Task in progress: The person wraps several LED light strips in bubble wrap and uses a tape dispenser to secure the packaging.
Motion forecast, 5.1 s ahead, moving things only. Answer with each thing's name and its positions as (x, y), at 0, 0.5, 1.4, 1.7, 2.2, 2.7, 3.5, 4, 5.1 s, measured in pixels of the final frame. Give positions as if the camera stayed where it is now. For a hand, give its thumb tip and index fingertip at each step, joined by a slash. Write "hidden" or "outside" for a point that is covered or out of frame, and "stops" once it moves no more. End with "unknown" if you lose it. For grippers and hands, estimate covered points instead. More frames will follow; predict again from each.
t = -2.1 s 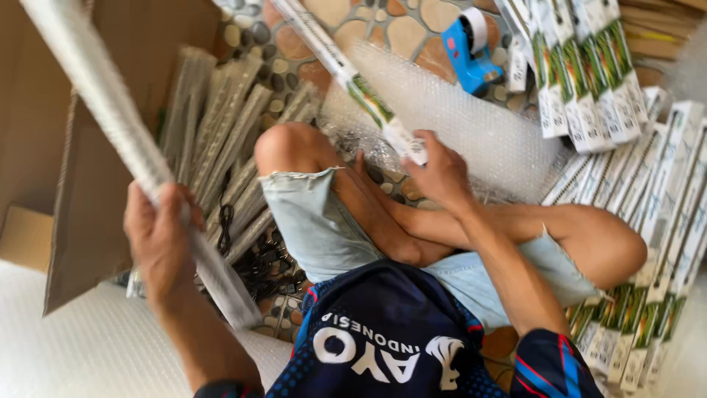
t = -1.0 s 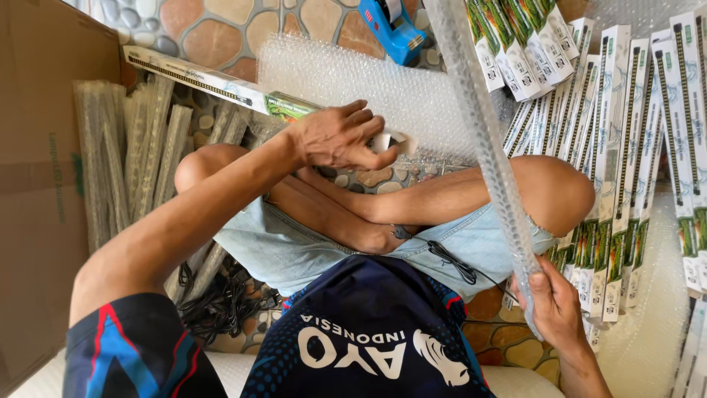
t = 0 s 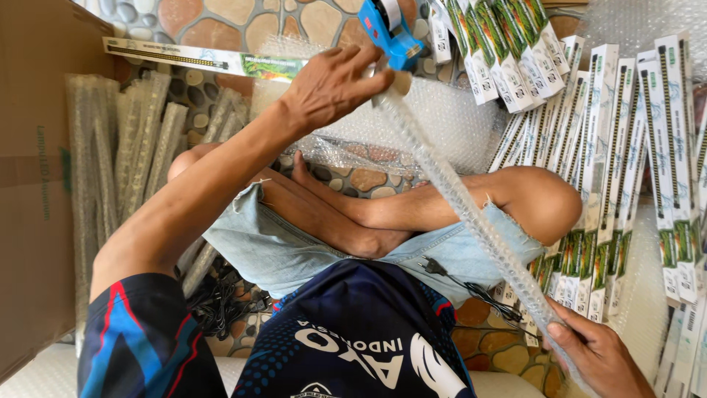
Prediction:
long white and green LED box: (249, 65) (272, 124) (255, 73) (238, 87) (231, 102) (227, 141) (252, 88) (248, 109) (278, 144)
bubble-wrapped LED tube with cord: (470, 216) (430, 227) (433, 208) (432, 207) (415, 218) (419, 220) (430, 222) (432, 236) (399, 250)
left hand: (369, 78)/(386, 82) (404, 241)/(441, 222) (393, 194)/(411, 178) (415, 216)/(414, 193) (406, 231)/(421, 192) (393, 215)/(385, 195) (403, 201)/(393, 197) (403, 221)/(393, 206) (386, 251)/(384, 229)
right hand: (555, 331)/(550, 302) (471, 262)/(462, 221) (540, 220)/(532, 229) (414, 231)/(448, 195) (422, 241)/(431, 218) (430, 237)/(438, 225) (431, 247)/(449, 231) (442, 261)/(456, 247) (397, 248)/(403, 228)

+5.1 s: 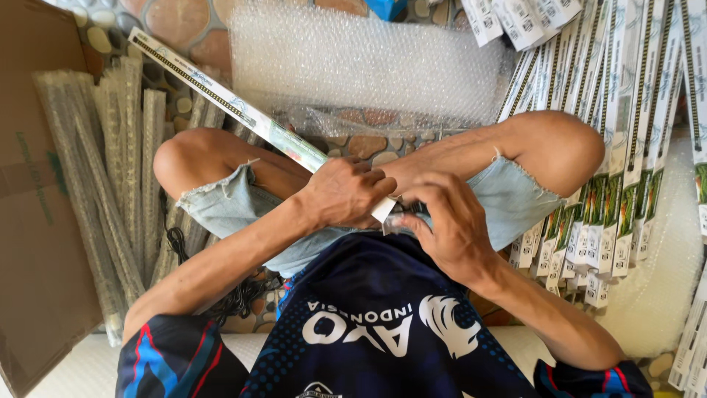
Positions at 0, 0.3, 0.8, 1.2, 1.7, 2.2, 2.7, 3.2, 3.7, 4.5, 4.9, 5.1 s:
long white and green LED box: (256, 122) (259, 125) (266, 117) (269, 120) (267, 125) (262, 123) (265, 123) (277, 130) outside outside hidden hidden
stack of packed LED boxes: (519, 17) (519, 17) (519, 17) (519, 17) (519, 17) (519, 17) (519, 17) (519, 17) (519, 17) outside outside outside
left hand: (386, 223)/(381, 200) (391, 221)/(384, 203) (402, 208)/(406, 185) (400, 207)/(406, 196) (401, 215)/(405, 190) (401, 220)/(394, 202) (414, 255)/(407, 206) (441, 255)/(419, 229) (482, 109)/(469, 54) outside outside outside
right hand: (395, 219)/(399, 198) (394, 189)/(383, 174) (420, 220)/(421, 205) (419, 212)/(421, 217) (408, 201)/(422, 171) (407, 225)/(411, 196) (411, 220)/(408, 215) (425, 202)/(405, 168) outside outside outside (558, 127)/(569, 128)

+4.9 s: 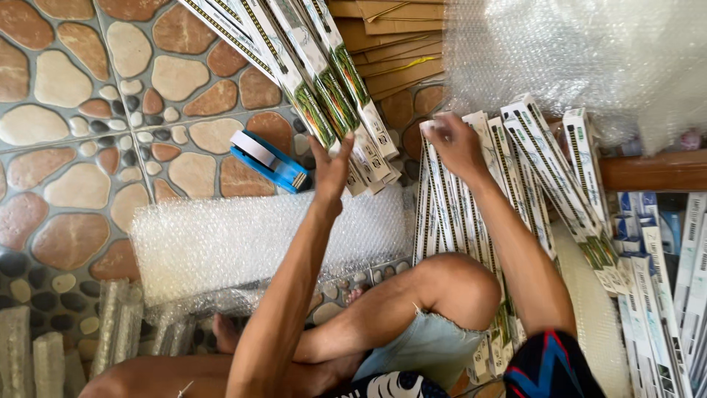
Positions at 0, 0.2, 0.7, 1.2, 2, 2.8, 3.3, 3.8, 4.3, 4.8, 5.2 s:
long white and green LED box: hidden hidden (472, 208) (308, 259) (220, 271) (220, 271) (220, 271) (200, 269) (172, 242) (128, 230) (149, 268)
bubble-wrapped LED tube with cord: hidden hidden hidden hidden outside outside (303, 301) (396, 279) (435, 270) (395, 298) (397, 348)
stack of packed LED boxes: (298, 66) (306, 58) (385, 188) stops
left hand: (354, 135)/(308, 139) (374, 122)/(324, 115) (317, 255)/(308, 225) outside outside outside outside (342, 337)/(345, 330) (318, 289)/(318, 299) (264, 246)/(285, 262) (286, 318)/(309, 334)
right hand: (421, 139)/(432, 131) (466, 251)/(475, 244) (490, 281)/(511, 270) (356, 340)/(351, 302) (364, 356)/(358, 329) outside outside outside outside/(510, 391) outside/(487, 386) outside

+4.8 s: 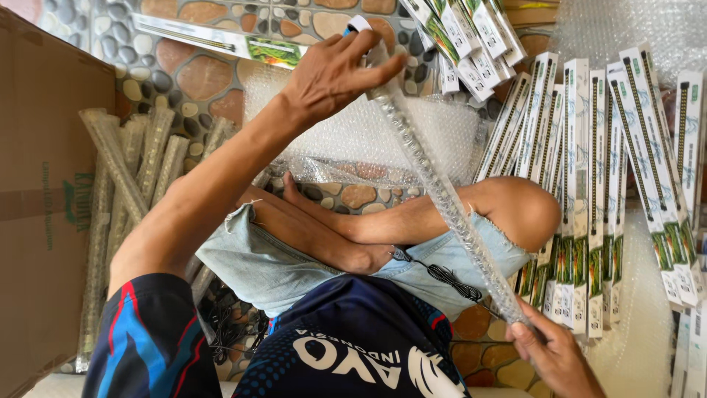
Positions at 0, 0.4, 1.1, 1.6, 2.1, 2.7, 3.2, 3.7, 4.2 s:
long white and green LED box: (260, 49) (259, 97) (257, 101) (268, 133) (244, 142) (244, 166) (250, 139) (264, 130) (288, 144)
bubble-wrapped LED tube with cord: (447, 199) (437, 241) (427, 197) (438, 220) (412, 213) (404, 231) (416, 239) (409, 238) (397, 262)
left hand: (371, 61)/(390, 62) (358, 157)/(376, 167) (374, 180)/(391, 162) (384, 207)/(391, 197) (386, 233)/(421, 190) (395, 219)/(389, 219) (397, 222)/(391, 215) (386, 214)/(381, 210) (381, 247)/(383, 232)
right hand: (520, 334)/(514, 300) (540, 341)/(526, 309) (462, 283)/(476, 278) (595, 247)/(579, 230) (435, 235)/(445, 221) (432, 223)/(421, 190) (418, 256)/(423, 236) (411, 267)/(409, 229) (408, 282)/(398, 250)

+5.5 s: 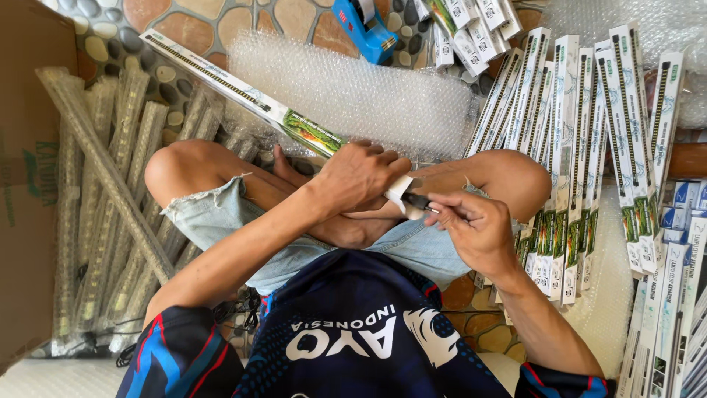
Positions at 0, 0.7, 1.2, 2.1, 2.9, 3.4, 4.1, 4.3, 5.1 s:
long white and green LED box: (276, 114) (283, 123) (280, 122) (280, 135) hidden hidden hidden hidden hidden
bubble-wrapped LED tube with cord: (116, 188) (116, 188) (116, 188) (116, 188) (116, 188) (114, 188) (41, 180) (240, 109) (492, 140)
long white and green LED box: hidden hidden hidden hidden hidden hidden (277, 133) (233, 118) (302, 102)
long white and green LED box: hidden hidden hidden hidden hidden hidden (272, 146) (240, 133) (240, 133)
left hand: (392, 192)/(397, 179) (391, 208)/(393, 199) (408, 224)/(398, 205) (404, 284)/(382, 232) (446, 118)/(452, 81) (170, 211)/(117, 204) (81, 203)/(97, 174) (270, 138)/(293, 148) (395, 152)/(419, 154)
right hand: (434, 216)/(427, 207) (408, 213)/(417, 197) (405, 233)/(419, 209) (390, 249)/(396, 235) (542, 232)/(595, 237) (477, 225)/(504, 217) (320, 202)/(335, 150) (332, 262)/(331, 229) (543, 284)/(549, 248)

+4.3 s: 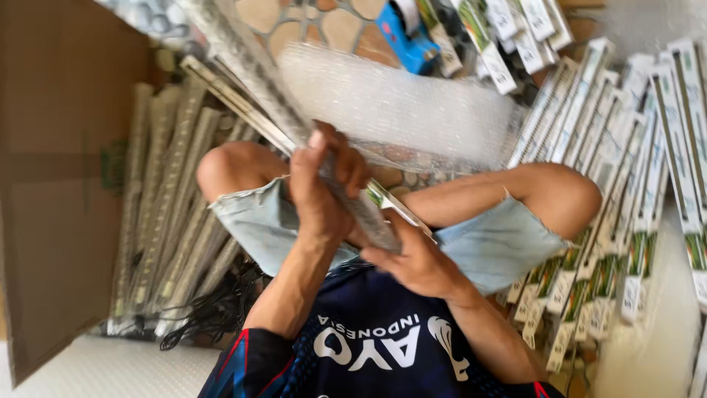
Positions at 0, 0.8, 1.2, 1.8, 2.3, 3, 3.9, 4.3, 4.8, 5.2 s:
bubble-wrapped LED tube with cord: (287, 116) (536, 152) (566, 150) (531, 186) (485, 215) (442, 139) (424, 155) (440, 154) (449, 167) (443, 181)
long white and green LED box: (282, 124) (344, 110) (346, 55) (315, 10) (316, 86) (228, 10) (222, 19) (243, 10) (246, 55) (260, 76)
left hand: (314, 143)/(334, 154) (433, 161)/(458, 163) (446, 65)/(478, 46) (427, 5)/outside (424, 164)/(454, 182) (387, 131)/(400, 109) (370, 136)/(384, 118) (376, 134)/(388, 118) (405, 168)/(418, 154) (407, 178)/(441, 157)
right hand: (365, 267)/(365, 234) (589, 307)/(598, 269) (630, 331)/(631, 294) (618, 336)/(611, 308) (555, 281)/(542, 254) (520, 256)/(520, 248) (551, 210)/(572, 223) (580, 240)/(559, 251) (458, 202)/(497, 159) (459, 204)/(474, 189)

